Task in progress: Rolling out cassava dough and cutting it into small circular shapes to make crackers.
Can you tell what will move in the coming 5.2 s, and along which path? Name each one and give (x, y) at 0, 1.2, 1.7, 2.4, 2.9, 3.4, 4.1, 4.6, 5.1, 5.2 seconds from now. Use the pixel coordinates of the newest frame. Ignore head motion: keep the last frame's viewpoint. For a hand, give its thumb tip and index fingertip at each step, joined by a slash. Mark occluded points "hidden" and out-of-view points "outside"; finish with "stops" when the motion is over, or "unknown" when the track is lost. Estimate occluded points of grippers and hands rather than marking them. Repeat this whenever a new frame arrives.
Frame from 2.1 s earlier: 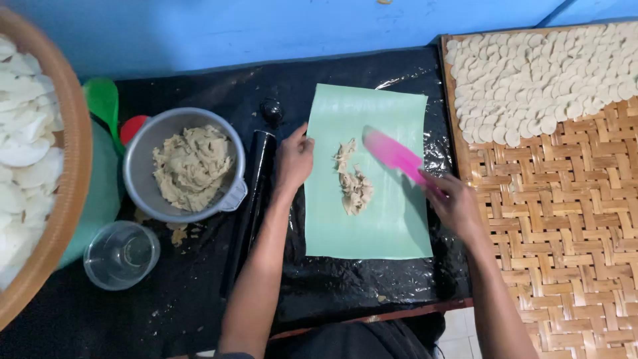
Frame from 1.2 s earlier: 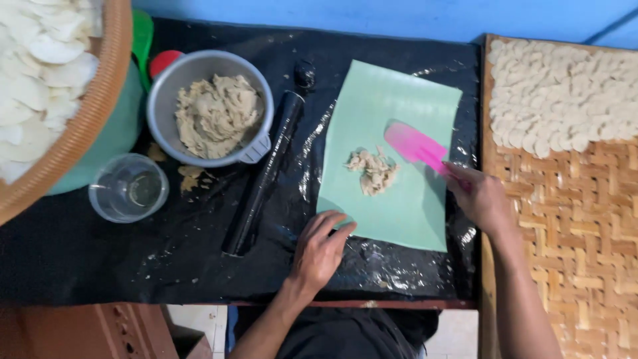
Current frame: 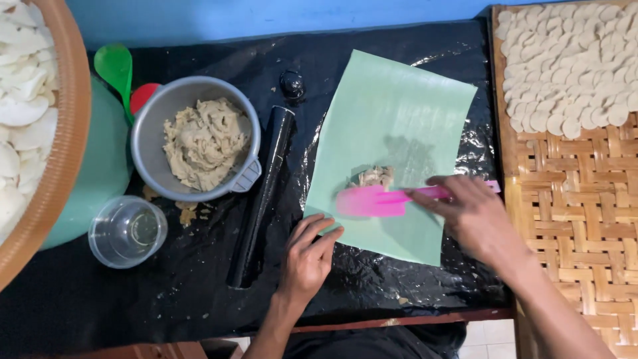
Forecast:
pink spatula: (404, 197) (394, 220) (422, 209) (411, 227) (382, 230) (386, 231) (364, 241) (407, 231) (450, 235) (493, 194)
small piece of dough: (374, 181) (365, 179) (368, 187) (366, 193) (359, 188) (370, 186) (366, 189) (361, 187) stops
left hand: (330, 241)/(340, 228) (331, 241)/(341, 227) (330, 242)/(340, 228) (330, 240)/(340, 225) (328, 241)/(339, 226) (330, 241)/(340, 226) (331, 241)/(340, 228) (332, 244)/(340, 228) (330, 244)/(329, 224) (298, 230)/(289, 211)
right hand: (446, 213)/(410, 193) (447, 254)/(413, 226) (444, 250)/(438, 214) (440, 270)/(430, 228) (416, 283)/(398, 234) (399, 271)/(401, 234) (378, 297)/(382, 247) (410, 277)/(419, 233) (456, 273)/(462, 234) (487, 230)/(509, 208)

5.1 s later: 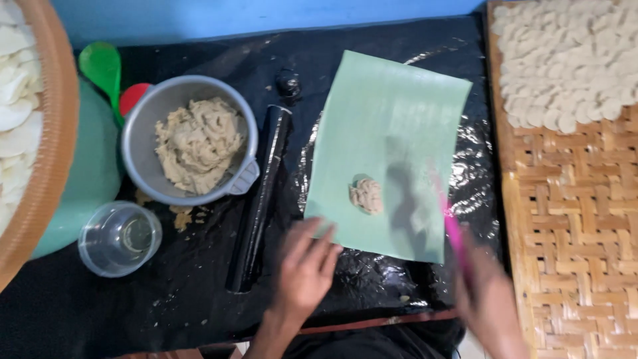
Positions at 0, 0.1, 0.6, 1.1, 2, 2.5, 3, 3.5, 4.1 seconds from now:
pink spatula: (454, 231) (494, 188) (489, 160) stops
light green plastic sheet: (388, 157) (388, 157) (391, 162) (362, 151) stops
black rolling pin: (258, 198) (258, 198) (284, 200) (341, 192) (358, 214) (363, 222) (363, 205) (359, 190) (361, 191)
left hand: (334, 246)/(332, 226) (301, 233)/(291, 215) (284, 240)/(255, 216) (320, 209)/(327, 179) (316, 239)/(343, 204) (326, 233)/(343, 210) (345, 221)/(340, 187) (349, 159)/(324, 125) (344, 209)/(338, 176)
right hand: (460, 269)/(465, 230) (489, 224)/(511, 202) (420, 221)/(440, 192) (477, 181)/(476, 163) (394, 227)/(410, 194) (400, 231)/(414, 206) (387, 204)/(398, 167) (384, 138)/(392, 108) (382, 130)/(391, 102)

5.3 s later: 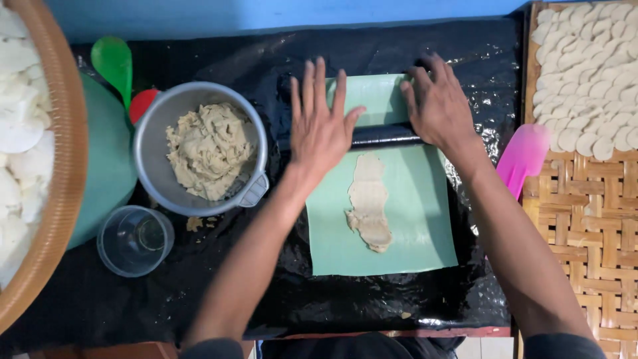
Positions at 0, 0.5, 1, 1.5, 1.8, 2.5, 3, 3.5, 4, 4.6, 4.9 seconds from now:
light green plastic sheet: (376, 176) (376, 176) (376, 176) (376, 176) (376, 176) (376, 176) (374, 192) (377, 198) stops
black rolling pin: (371, 137) (370, 179) (370, 211) (371, 192) (373, 209) (375, 159) (380, 175) (382, 182) (381, 183) (382, 144) (383, 153)
small piece of dough: (370, 203) (370, 203) (370, 203) (370, 203) (370, 203) (370, 203) (366, 221) stops
left hand: (362, 111)/(340, 76) (354, 195)/(348, 163) (361, 211)/(339, 173) (363, 169)/(334, 126) (347, 226)/(343, 198) (368, 122)/(339, 80) (365, 155)/(356, 133) (358, 203)/(356, 170) (367, 172)/(347, 136) (371, 102)/(359, 80) (369, 168)/(365, 135)
right hand: (404, 84)/(410, 66) (416, 165)/(422, 143) (400, 196)/(412, 161) (404, 148)/(422, 117) (401, 206)/(423, 168) (401, 106)/(412, 71) (402, 114)/(405, 90) (405, 187)/(415, 161) (402, 169)/(412, 134) (422, 64)/(431, 53) (386, 117)/(402, 102)

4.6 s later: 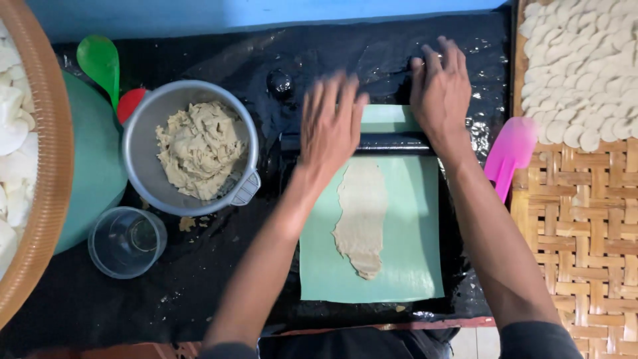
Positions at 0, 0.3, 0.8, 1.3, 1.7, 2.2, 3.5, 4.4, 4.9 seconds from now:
light green plastic sheet: (370, 202) (375, 200) (382, 137) (382, 137) (382, 137) (386, 141) (387, 177) (401, 169) (363, 132)
black rolling pin: (377, 144) (378, 154) (354, 202) (352, 192) (350, 155) (348, 171) (357, 163) (346, 169) (363, 189)
small piece of dough: (361, 217) (361, 217) (361, 217) (361, 217) (361, 217) (361, 217) (361, 217) (378, 190) (357, 147)
left hand: (365, 101)/(353, 78) (364, 168)/(359, 134) (349, 220)/(338, 186) (345, 197)/(316, 162) (332, 130)/(299, 94) (345, 192)/(332, 160) (341, 128)/(307, 91) (338, 193)/(322, 162) (351, 211)/(342, 177)
right hand: (416, 62)/(426, 50) (381, 116)/(396, 101) (389, 168)/(396, 140) (368, 173)/(373, 134) (361, 104)/(373, 63) (371, 81)/(409, 39) (366, 104)/(382, 64) (380, 297)/(389, 253) (433, 234)/(413, 215)

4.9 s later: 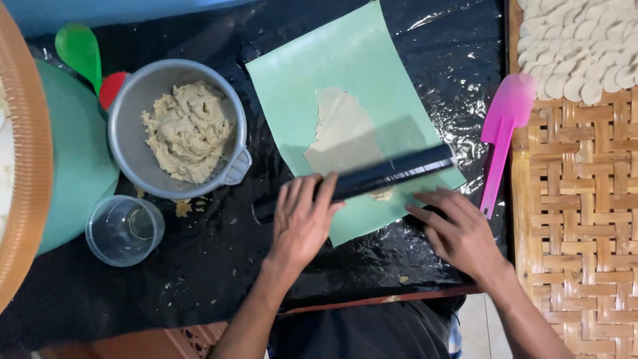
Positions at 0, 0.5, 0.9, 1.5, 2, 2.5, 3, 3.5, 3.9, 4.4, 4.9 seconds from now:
light green plastic sheet: (351, 125) (344, 123) (344, 123) (346, 137) (338, 155) (338, 155) (349, 183) (350, 186) (350, 186) (350, 186) (353, 158)
black rolling pin: (354, 183) (375, 201) (378, 173) (366, 183) (357, 203) (355, 174) (358, 168) (361, 191) (359, 184) (359, 148) (361, 131)
small piece of dough: (344, 143) (355, 136) (355, 136) (349, 158) (334, 167) (334, 167) (347, 206) (349, 205) (349, 205) (349, 205) (348, 178)
left hand: (343, 207)/(332, 173) (368, 214)/(359, 175) (373, 146)/(354, 103) (361, 194)/(347, 168) (356, 221)/(341, 186) (351, 149)/(323, 105) (345, 143)/(335, 121) (349, 214)/(340, 183) (354, 189)/(326, 151) (346, 87)/(308, 46) (345, 151)/(345, 120)
right hand: (428, 225)/(407, 207) (412, 194)/(416, 159) (413, 127)/(420, 94) (409, 135)/(419, 110) (397, 204)/(406, 178) (383, 134)/(391, 100) (373, 103)/(369, 71) (391, 190)/(398, 160) (379, 177)/(387, 138) (367, 85)/(372, 52) (379, 63)/(388, 53)

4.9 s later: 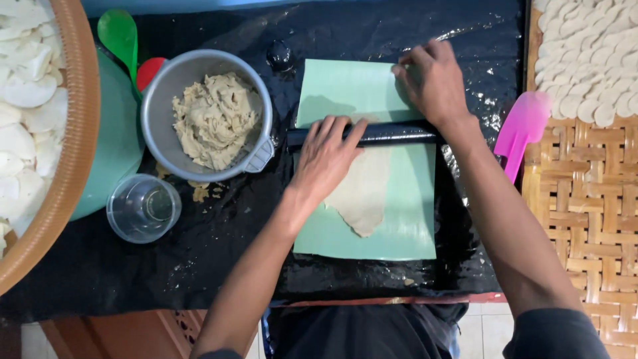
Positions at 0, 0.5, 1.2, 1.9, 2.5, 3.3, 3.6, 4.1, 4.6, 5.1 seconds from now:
light green plastic sheet: (366, 160) (361, 144) stops
black rolling pin: (377, 134) (374, 220) (354, 203) (350, 203) (339, 175) (340, 156) (361, 204) (377, 205) (373, 230) (373, 238)
small piece of dough: (359, 179) (342, 160) stops
left hand: (359, 152)/(361, 122) (359, 242)/(346, 212) (341, 201)/(308, 167) (340, 226)/(322, 198) (324, 182)/(289, 151) (324, 183)/(308, 150) (340, 224)/(334, 195) (367, 203)/(344, 158) (349, 248)/(339, 214) (348, 251)/(344, 223)
right hand: (396, 72)/(405, 63) (388, 228)/(398, 193) (356, 171)/(353, 135) (379, 144)/(391, 113) (347, 158)/(351, 119) (329, 100)/(347, 54) (384, 178)/(396, 146) (398, 174)/(405, 139) (390, 235)/(413, 197) (394, 254)/(405, 222)

